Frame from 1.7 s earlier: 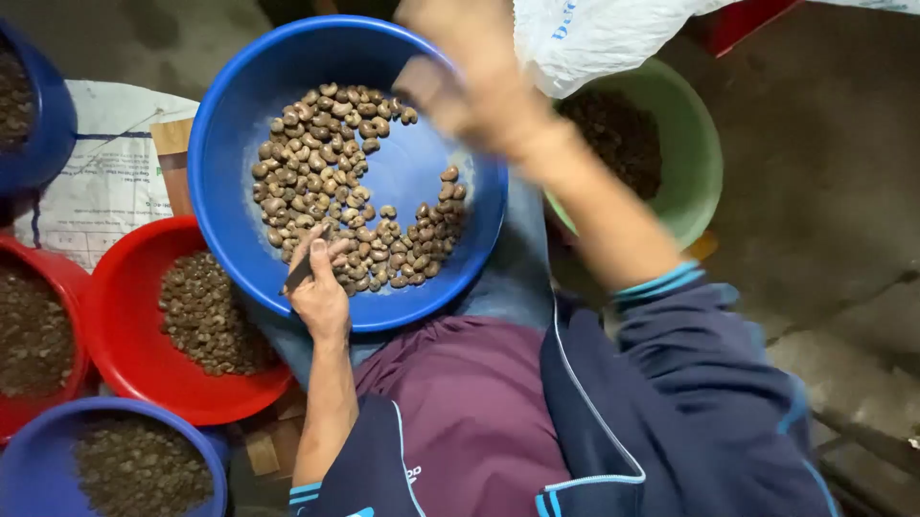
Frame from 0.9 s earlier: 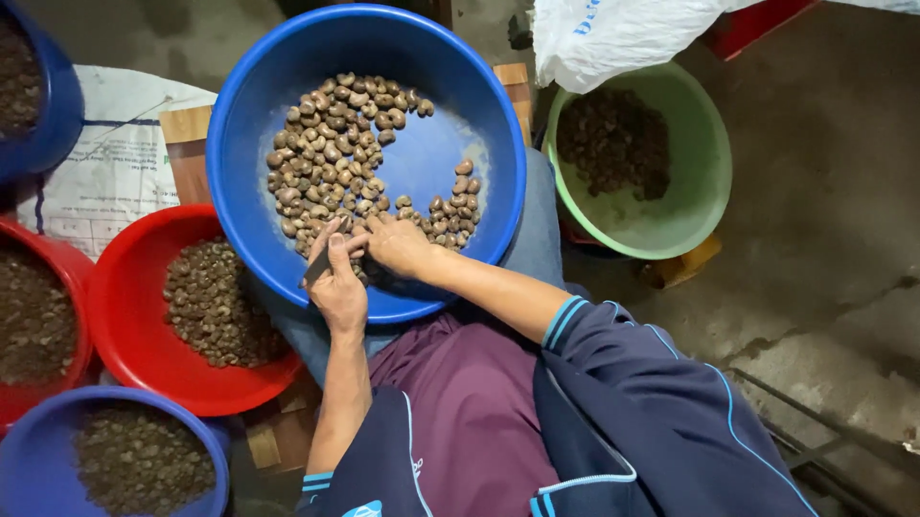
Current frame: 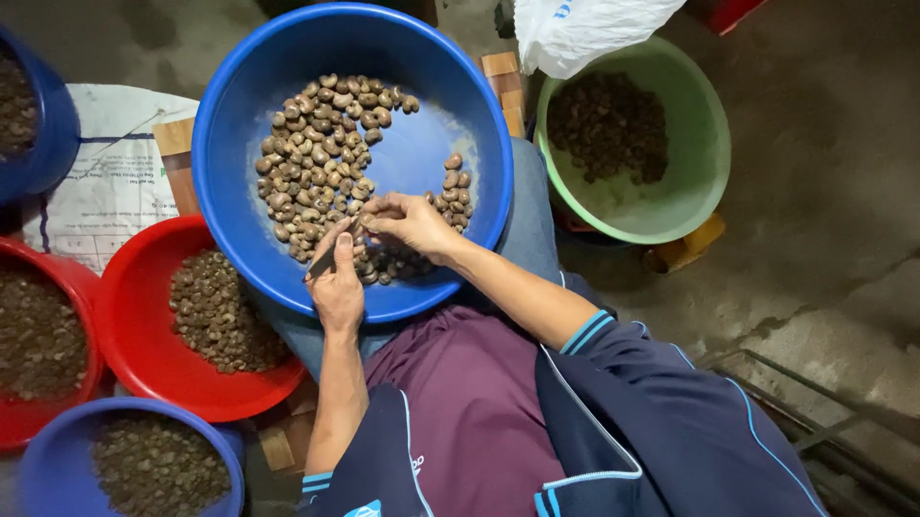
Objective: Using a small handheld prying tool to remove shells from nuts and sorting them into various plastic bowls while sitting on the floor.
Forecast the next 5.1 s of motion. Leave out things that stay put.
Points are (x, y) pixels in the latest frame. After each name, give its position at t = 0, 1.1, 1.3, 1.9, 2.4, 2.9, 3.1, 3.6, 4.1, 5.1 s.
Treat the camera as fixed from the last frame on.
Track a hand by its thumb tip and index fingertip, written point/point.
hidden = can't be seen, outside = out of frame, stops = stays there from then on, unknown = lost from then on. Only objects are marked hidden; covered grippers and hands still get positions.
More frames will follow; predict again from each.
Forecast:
brown cashew nut: (368, 221) (368, 223) (368, 222) (367, 221) (367, 220) (366, 222) (366, 221) (369, 221) (371, 220) (507, 139)
right hand: (372, 221)/(369, 206) (373, 232)/(366, 212) (374, 230)/(368, 211) (374, 231)/(367, 210) (375, 230)/(366, 209) (376, 230)/(365, 210) (377, 229)/(366, 209) (377, 230)/(366, 210) (376, 230)/(371, 210) (498, 147)/(502, 127)

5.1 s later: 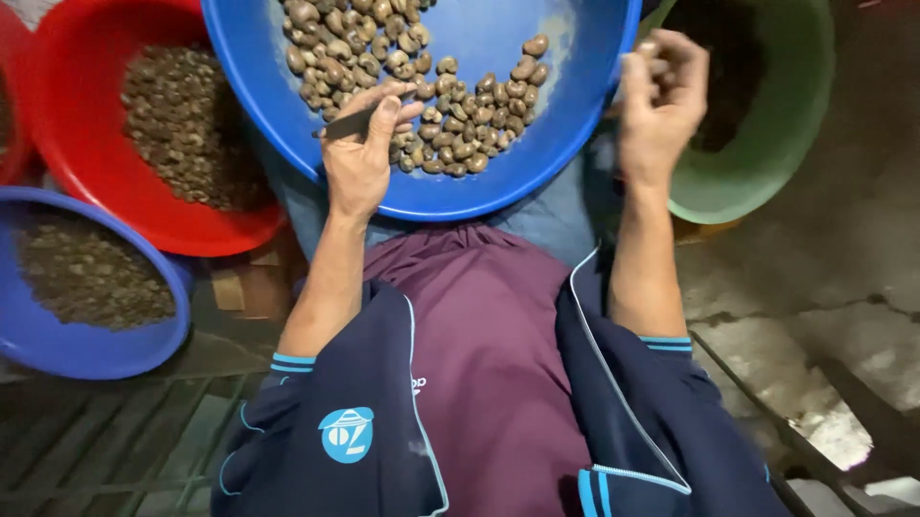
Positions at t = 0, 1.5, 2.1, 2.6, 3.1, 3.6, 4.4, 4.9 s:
right hand: (630, 61)/(655, 36) (425, 104)/(426, 86) (424, 120)/(425, 85) (420, 126)/(423, 86) (419, 126)/(428, 86) (419, 119)/(429, 85) (417, 129)/(424, 86) (419, 126)/(421, 90)

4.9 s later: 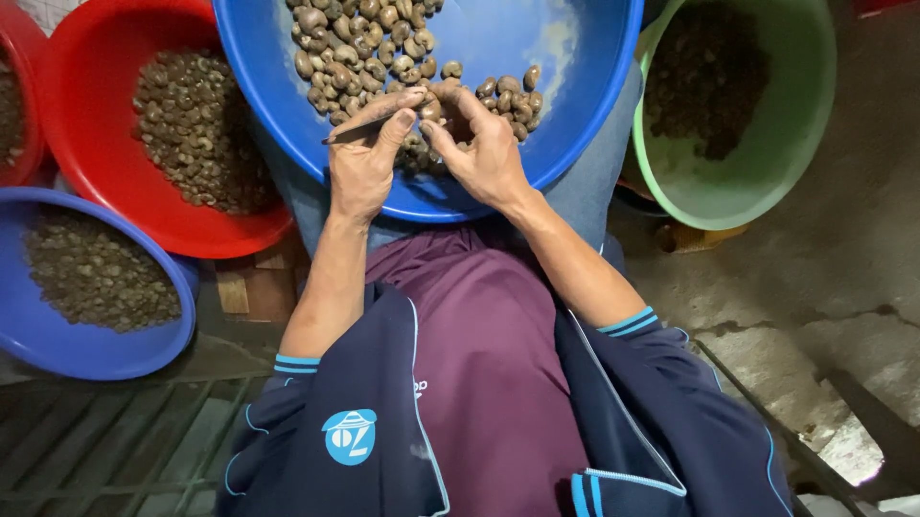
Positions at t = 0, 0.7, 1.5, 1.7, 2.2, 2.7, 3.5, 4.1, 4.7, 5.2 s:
small dark metal prying blade: (365, 129) (365, 131) (388, 136) (384, 151) (398, 181) (434, 146) (442, 97) (457, 105) (428, 93) (438, 99)
left hand: (412, 117)/(415, 98) (406, 113)/(409, 92) (424, 122)/(426, 101) (423, 136)/(424, 113) (438, 167)/(438, 144) (477, 137)/(476, 113) (486, 89)/(492, 78) (499, 100)/(509, 90) (476, 93)/(487, 75) (485, 102)/(493, 86)
right hand: (427, 130)/(431, 94) (458, 100)/(441, 93) (728, 73)/(752, 46) (570, 67)/(579, 34) (512, 80)/(517, 69) (512, 86)/(514, 78) (517, 126)/(523, 118) (522, 94)/(522, 65) (499, 110)/(507, 62) (497, 110)/(505, 65)

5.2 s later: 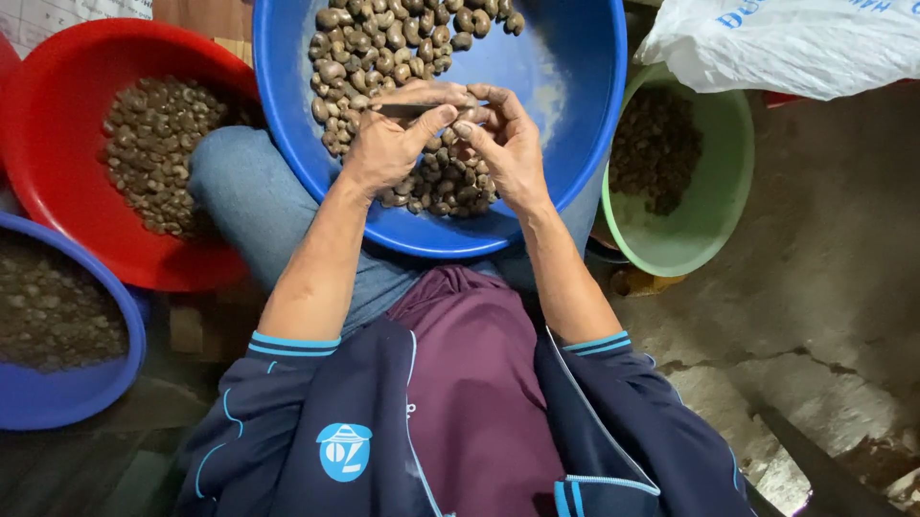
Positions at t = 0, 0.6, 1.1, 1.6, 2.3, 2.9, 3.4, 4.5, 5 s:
small dark metal prying blade: (411, 111) (372, 84) (378, 91) (380, 90) (392, 100) (388, 102) (388, 98) (372, 84) (379, 90)
brown cashew nut: (473, 113) (691, 127) hidden hidden hidden hidden hidden hidden hidden
left hand: (453, 116)/(461, 103) (411, 80)/(415, 68) (415, 86)/(420, 73) (414, 86)/(420, 74) (433, 100)/(441, 85) (433, 97)/(441, 82) (430, 94)/(437, 79) (411, 78)/(414, 65) (414, 88)/(422, 77)
right hand: (462, 129)/(470, 92) (685, 133)/(722, 124) (493, 61)/(499, 25) (452, 82)/(453, 60) (449, 108)/(450, 72) (458, 107)/(450, 81) (458, 111)/(451, 85) (606, 133)/(613, 106) (461, 142)/(450, 115)

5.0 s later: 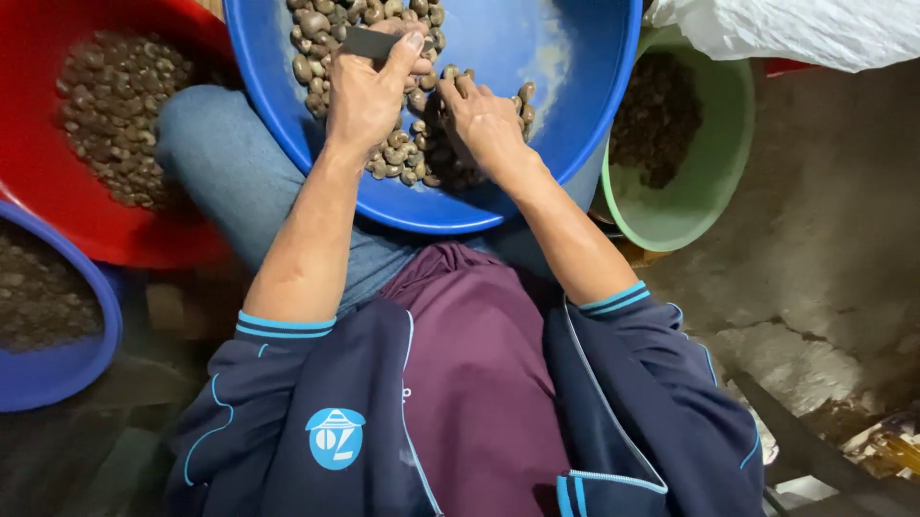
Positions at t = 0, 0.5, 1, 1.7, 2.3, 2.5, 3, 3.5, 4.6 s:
small dark metal prying blade: (374, 45) (375, 49) (390, 58) stops
brown cashew nut: hidden (450, 96) (446, 60) (448, 57) stops
left hand: (414, 44)/(422, 32) (418, 45)/(424, 36) (432, 57)/(437, 42) stops
right hand: (458, 108)/(447, 78) (450, 111)/(449, 77) (456, 62)/(452, 49) (452, 70)/(448, 51) (456, 67)/(451, 58) (454, 69)/(449, 61) (465, 61)/(448, 63) stops

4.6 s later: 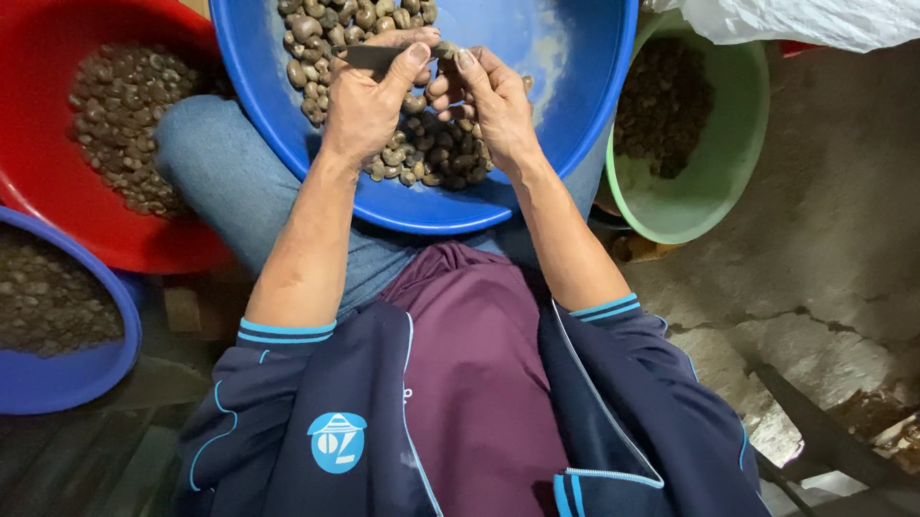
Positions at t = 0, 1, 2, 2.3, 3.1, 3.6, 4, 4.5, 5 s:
small dark metal prying blade: (378, 57) (379, 53) (386, 56) (379, 52) (374, 50) (372, 47) (371, 46) (373, 49) (396, 68)
brown cashew nut: hidden hidden hidden hidden hidden hidden hidden (442, 91) (457, 69)
left hand: (423, 54)/(431, 37) (417, 51)/(424, 43) (418, 54)/(426, 41) (417, 47)/(424, 35) (415, 43)/(421, 32) (415, 45)/(421, 33) (410, 44)/(418, 30) (415, 43)/(422, 26) (442, 66)/(454, 50)
right hand: (466, 57)/(446, 66) (450, 68)/(439, 75) (444, 76)/(438, 82) (441, 78)/(436, 81) (430, 137)/(431, 120) (431, 147)/(433, 126) (443, 156)/(441, 136) (432, 104)/(436, 100) (456, 84)/(455, 51)

